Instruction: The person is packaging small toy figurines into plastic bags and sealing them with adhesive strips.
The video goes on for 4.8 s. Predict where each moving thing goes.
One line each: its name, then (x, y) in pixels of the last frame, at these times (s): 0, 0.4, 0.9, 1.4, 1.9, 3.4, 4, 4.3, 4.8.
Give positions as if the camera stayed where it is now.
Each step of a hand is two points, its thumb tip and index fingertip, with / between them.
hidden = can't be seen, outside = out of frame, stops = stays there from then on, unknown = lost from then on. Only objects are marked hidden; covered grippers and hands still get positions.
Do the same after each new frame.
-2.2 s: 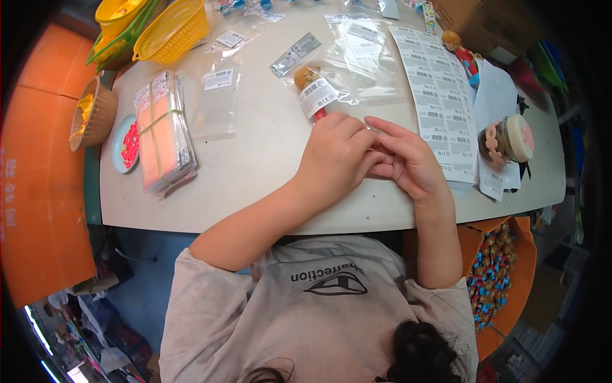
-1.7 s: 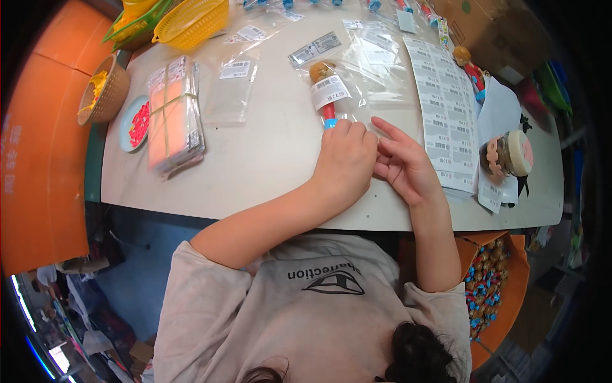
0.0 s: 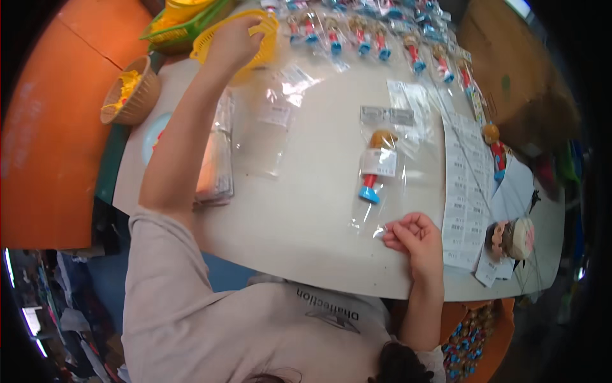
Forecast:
toy figurine in clear labeled bag: (380, 165) (388, 163) (383, 152) (394, 146) (390, 131) (386, 153) (383, 151) stops
left hand: (259, 40)/(252, 33) (360, 197)/(354, 174) (376, 160)/(350, 138) (380, 140)/(355, 130) (391, 153)/(390, 156) (400, 175)/(396, 170) (403, 187)/(399, 183) (399, 189)/(395, 196) (393, 181)/(385, 191)
right hand: (397, 225)/(401, 222) (402, 230)/(403, 227) (428, 198)/(433, 198) (416, 199)/(422, 184) (402, 180)/(410, 154) (400, 204)/(426, 182) (399, 196)/(404, 179) (396, 194)/(402, 188) (390, 197)/(400, 190)

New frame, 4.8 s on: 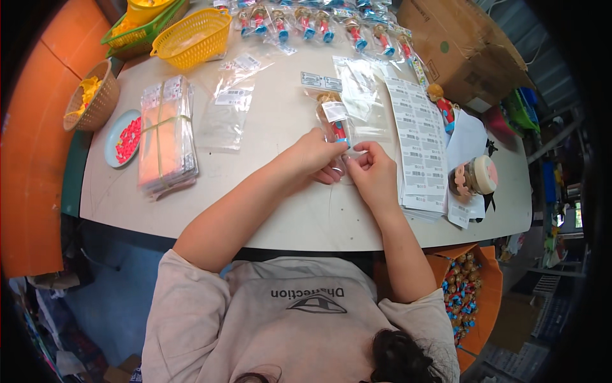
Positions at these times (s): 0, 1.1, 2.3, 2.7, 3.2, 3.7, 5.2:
toy figurine in clear labeled bag: (333, 115) (325, 124) (325, 125) (321, 132) (327, 130) (325, 132) (322, 128)
left hand: (347, 141)/(342, 154) (321, 166)/(308, 134) (318, 181)/(322, 171) (308, 183)/(309, 178) (316, 178)/(316, 171) (316, 197)/(326, 172) (304, 173)/(305, 167)
right hand: (347, 159)/(356, 151) (347, 177)/(349, 165) (354, 170)/(351, 166) (347, 203)/(339, 180) (345, 185)/(339, 165) (353, 185)/(344, 175) (353, 180)/(345, 169)

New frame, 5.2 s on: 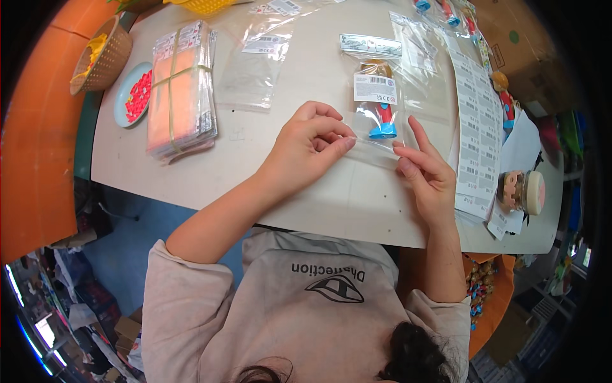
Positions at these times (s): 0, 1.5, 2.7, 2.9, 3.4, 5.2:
left hand: (348, 145)/(350, 138) (356, 139)/(354, 136) (353, 151)/(351, 149) (352, 152)/(347, 145) (353, 141)/(345, 115) (348, 142)/(351, 131)

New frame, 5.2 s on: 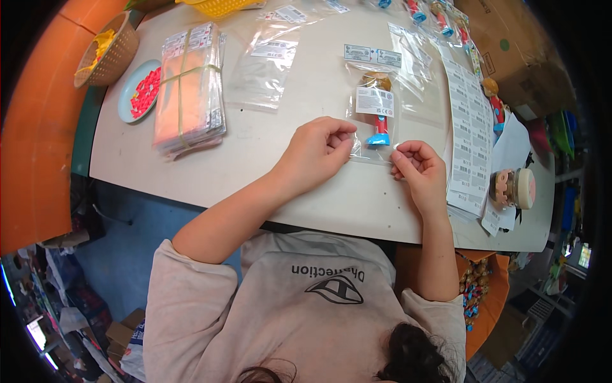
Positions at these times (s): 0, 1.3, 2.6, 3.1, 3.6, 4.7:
toy figurine in clear labeled bag: (374, 103) (373, 99) (479, 156) (326, 88) (350, 90) (392, 81)
left hand: (349, 143)/(351, 134) (356, 122)/(347, 109) (354, 173)/(354, 155) (318, 130)/(300, 99) (343, 74)/(326, 63) (392, 48)/(388, 50)

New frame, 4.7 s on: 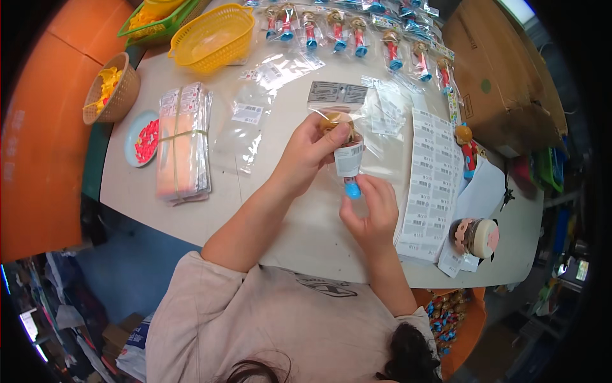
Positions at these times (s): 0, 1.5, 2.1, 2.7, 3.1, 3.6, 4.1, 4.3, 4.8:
toy figurine in clear labeled bag: (345, 150) (343, 146) (344, 150) (329, 149) (257, 126) (239, 126) (219, 127) stops
clear plastic bag with barcode label: (386, 107) (386, 107) (386, 107) (386, 107) (386, 107) (386, 107) (386, 107) (386, 107) (373, 122)
left hand: (342, 125)/(346, 117) (325, 125)/(341, 114) (327, 125)/(345, 124) (321, 123)/(327, 121) (263, 122)/(244, 100) (268, 113)/(254, 87) (351, 152)/(351, 129) (368, 150)/(371, 133) (357, 170)/(356, 165)
right hand: (350, 198)/(360, 178) (356, 190)/(373, 169) (356, 187)/(355, 177) (335, 194)/(337, 178) (347, 192)/(345, 180) (397, 195)/(411, 182) (406, 200)/(428, 190) (406, 199)/(427, 190) (406, 189)/(408, 182)

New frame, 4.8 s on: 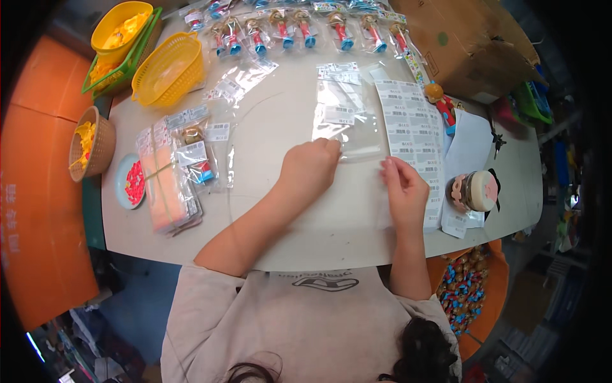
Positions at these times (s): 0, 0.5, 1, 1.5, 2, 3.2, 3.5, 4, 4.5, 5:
clear plastic bag with barcode label: (338, 107) (312, 130) (299, 142) (316, 150) (307, 149) (283, 138) (278, 181) (282, 158) (281, 141) (284, 140)
red figurine with brown head and blue base: (443, 106) (443, 106) (443, 106) (443, 106) (443, 104) (358, 182) (367, 173) (350, 179) (345, 175) (338, 176)
left hand: (334, 158)/(332, 153) (353, 186)/(350, 169) (340, 175)/(336, 175) (335, 174)/(334, 169) (330, 185)/(330, 177) (336, 173)/(335, 167) (335, 169)/(333, 164) (339, 177)/(338, 172) (337, 176)/(338, 167) (332, 172)/(334, 165)
right hand: (387, 163)/(389, 156) (364, 164)/(356, 166) (349, 162)/(349, 173) (346, 167)/(348, 178) (445, 118)/(446, 114) (374, 197)/(368, 181) (371, 191)/(374, 175) (367, 193)/(360, 176) (352, 191)/(351, 172) (353, 205)/(354, 183)

